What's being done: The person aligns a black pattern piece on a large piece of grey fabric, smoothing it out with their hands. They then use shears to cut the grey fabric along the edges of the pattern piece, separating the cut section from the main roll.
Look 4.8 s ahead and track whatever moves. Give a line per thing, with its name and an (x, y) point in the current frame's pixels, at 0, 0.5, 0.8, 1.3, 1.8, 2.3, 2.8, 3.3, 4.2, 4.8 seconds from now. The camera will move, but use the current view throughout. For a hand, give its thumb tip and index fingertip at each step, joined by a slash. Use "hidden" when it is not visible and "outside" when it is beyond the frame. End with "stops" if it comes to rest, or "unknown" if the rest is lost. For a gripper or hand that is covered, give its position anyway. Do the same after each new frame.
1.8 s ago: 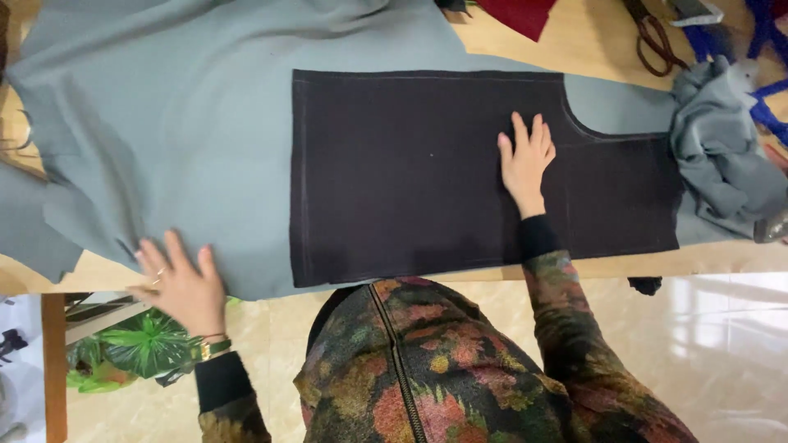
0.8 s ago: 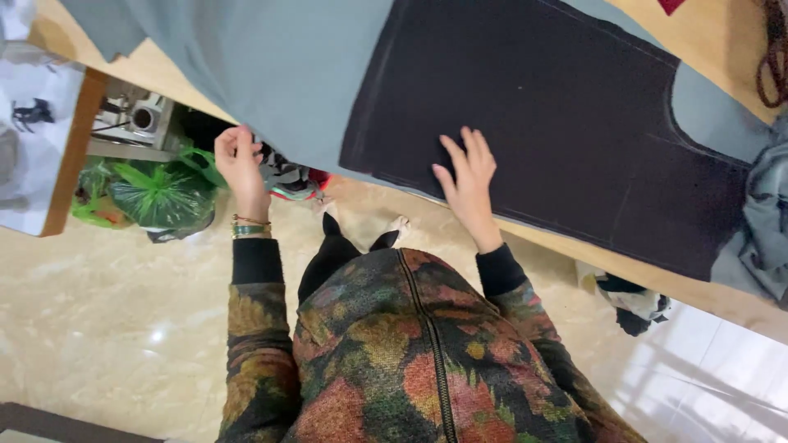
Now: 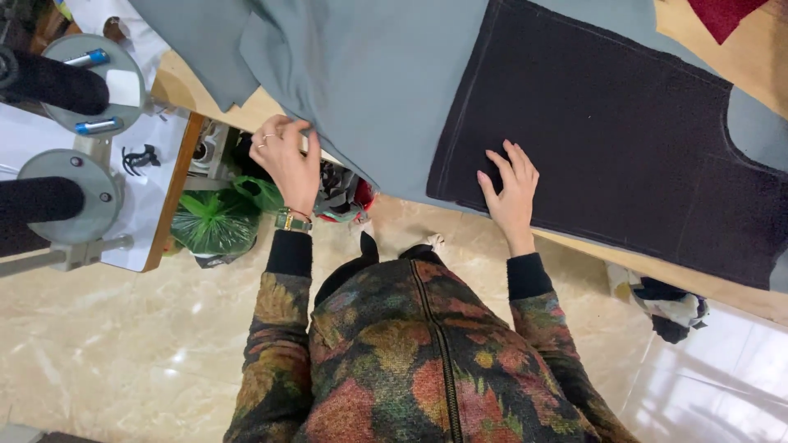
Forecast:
large grey fabric: (376, 62) (374, 65) (366, 72) (367, 46) stops
left hand: (312, 134)/(303, 129) (314, 126)/(307, 122) (283, 133)/(278, 132) (405, 179)/(406, 162) (431, 162)/(430, 147) (417, 60)/(400, 24) (395, 22)/outside outside outside (399, 21)/outside
right hand: (478, 172)/(487, 152) (479, 172)/(488, 153) (480, 169)/(488, 151) (431, 214)/(435, 184) (458, 242)/(456, 231) (527, 187)/(542, 168) (516, 160)/(536, 138) (495, 147)/(514, 125) (712, 204)/(729, 193) outside

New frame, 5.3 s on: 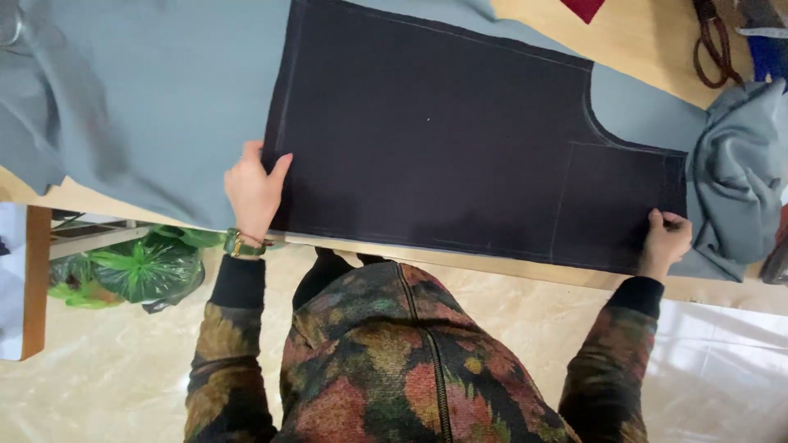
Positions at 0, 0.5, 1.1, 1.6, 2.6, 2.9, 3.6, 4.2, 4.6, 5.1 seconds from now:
left hand: (286, 155)/(265, 151) (284, 156)/(261, 155) (258, 141)/(251, 144) (257, 152)/(245, 154) (348, 176)/(329, 136) (252, 186)/(219, 156) (195, 215)/(172, 198) (261, 236)/(256, 225) (251, 236)/(247, 225) (256, 214)/(253, 200)
right hand: (655, 212)/(666, 216) (662, 221)/(671, 231) (690, 218)/(698, 234) (667, 222)/(688, 217) (515, 117)/(528, 91) (474, 111)/(491, 82) (258, 259)/(233, 229) (326, 27)/(323, 4) outside (321, 187)/(326, 155)

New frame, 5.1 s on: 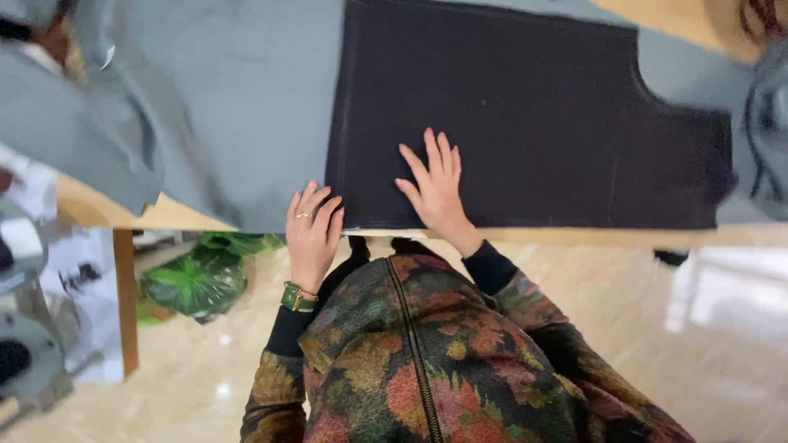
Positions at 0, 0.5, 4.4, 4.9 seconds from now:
left hand: (343, 209)/(340, 196) (436, 201)/(430, 162) (637, 97)/(650, 73) (628, 215)/(653, 183)
right hand: (398, 176)/(402, 144) (517, 192)/(545, 171) unknown

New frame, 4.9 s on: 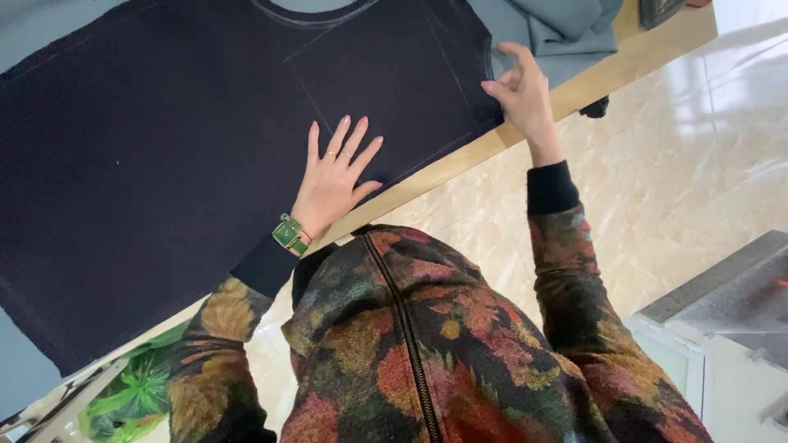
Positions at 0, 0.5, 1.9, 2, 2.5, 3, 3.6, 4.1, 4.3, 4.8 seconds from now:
tailor's shears with brown handles: hidden hidden outside outside outside outside outside outside (281, 36) outside
left hand: (384, 181)/(383, 136) (330, 107)/(290, 66) (17, 169)/outside outside outside (190, 244)/(137, 231) (180, 317)/(143, 330) (112, 360)/(71, 371) (52, 378)/(26, 375) (50, 408)/(37, 397)
right hand: (483, 80)/(498, 47) (414, 53)/(422, 17) (196, 82)/(169, 26) (174, 91)/(147, 38) (207, 42)/outside outside outside outside outside (303, 318)/(304, 276)

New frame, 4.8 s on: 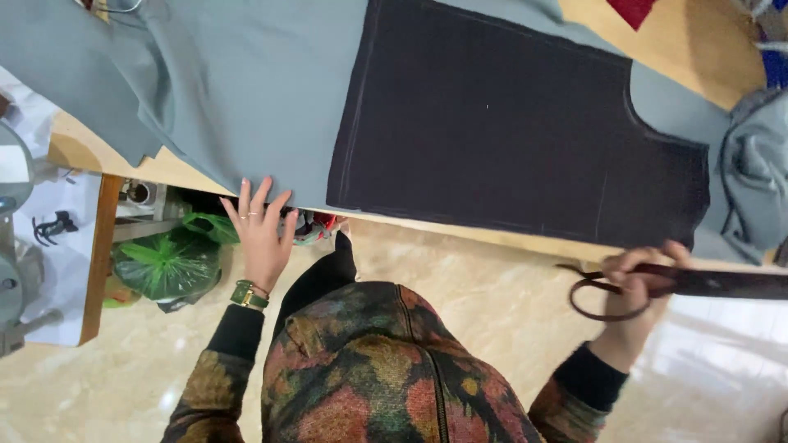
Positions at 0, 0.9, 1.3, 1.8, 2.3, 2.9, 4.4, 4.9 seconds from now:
large grey fabric: (259, 84) (259, 84) (259, 84) (249, 80) (247, 84) (245, 82) (248, 67) (249, 67)
tailor's shears with brown handles: (671, 282) (362, 340) (333, 326) (319, 320) (305, 295) (297, 280) (302, 246) (303, 244)
left hand: (294, 211)/(291, 196) (302, 233)/(306, 216) (310, 213)/(315, 204) (300, 205)/(312, 201) (309, 206)/(312, 197) (309, 208)/(314, 200) stops
right hand: (626, 275)/(670, 247) (384, 353)/(369, 308) (350, 344)/(345, 300) (332, 341)/(334, 296) (323, 301)/(326, 268) (314, 282)/(314, 257) (320, 244)/(304, 262) (322, 244)/(307, 263)

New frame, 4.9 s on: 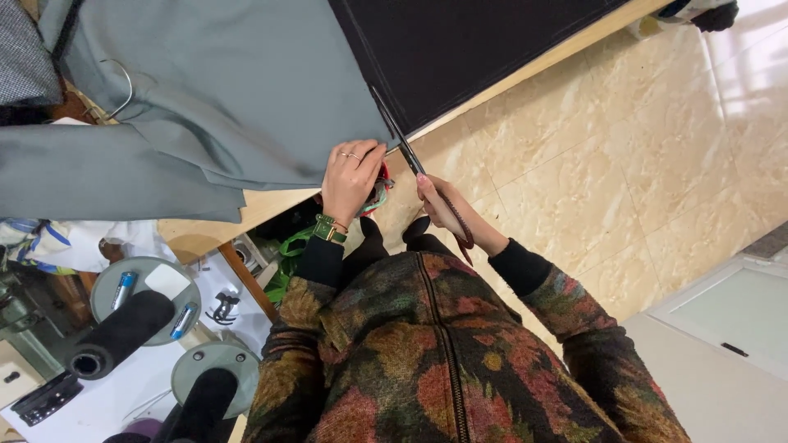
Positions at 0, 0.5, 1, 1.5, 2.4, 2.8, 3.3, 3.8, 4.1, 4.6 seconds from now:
large grey fabric: (243, 74) (244, 74) (241, 74) (235, 66) (224, 48) (219, 43) stops
tailor's shears with brown handles: (420, 175) (418, 167) (405, 143) (397, 136) (380, 97) (363, 64) (350, 25) (343, 13) (338, 1) (338, 4)
right hand: (423, 172)/(419, 198) (420, 162)/(409, 185) (404, 141)/(394, 166) (397, 136)/(393, 164) (376, 91)/(377, 125) (357, 53)/(361, 91) (345, 21)/(354, 75) (340, 6)/(347, 63) outside/(345, 51) outside/(352, 52)

